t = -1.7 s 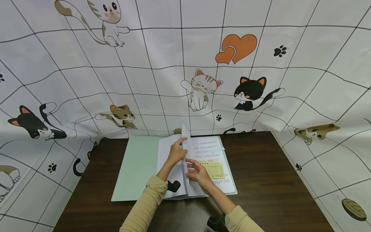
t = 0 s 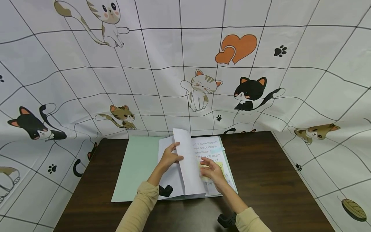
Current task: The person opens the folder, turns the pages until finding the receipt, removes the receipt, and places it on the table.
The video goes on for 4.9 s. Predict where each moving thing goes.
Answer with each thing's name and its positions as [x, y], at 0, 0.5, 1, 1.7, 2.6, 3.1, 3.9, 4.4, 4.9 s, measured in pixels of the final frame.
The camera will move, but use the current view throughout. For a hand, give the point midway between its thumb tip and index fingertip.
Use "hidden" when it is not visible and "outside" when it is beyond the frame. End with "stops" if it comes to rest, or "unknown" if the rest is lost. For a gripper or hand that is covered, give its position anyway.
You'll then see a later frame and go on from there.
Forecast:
yellow paper receipt: [211, 170] [211, 170] [211, 170] [211, 170] [205, 170] [206, 170] [208, 168] [212, 164] [222, 161]
white paper page: [188, 164] [184, 164] [180, 166] [175, 167] stops
left hand: [180, 149] [173, 152] [167, 158] [163, 160] [163, 161] stops
right hand: [198, 163] [212, 161] [217, 160] [218, 156] [217, 161] [216, 162] [220, 160] [224, 158] [233, 154]

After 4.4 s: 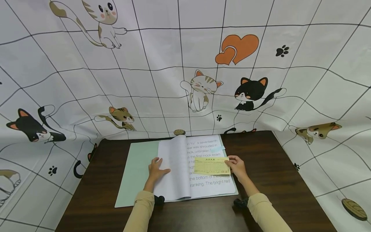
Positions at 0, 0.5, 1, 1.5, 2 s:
yellow paper receipt: [212, 166] [222, 162] [232, 161] [236, 160] [237, 158]
white paper page: [173, 169] [173, 169] [169, 169] [166, 170] [164, 170]
light green folder with papers: [176, 170] [176, 170] [172, 171] [170, 170] [168, 170]
left hand: [164, 163] [163, 163] [159, 164] [156, 164] [155, 164]
right hand: [224, 159] [233, 154] [243, 153] [246, 151] [248, 150]

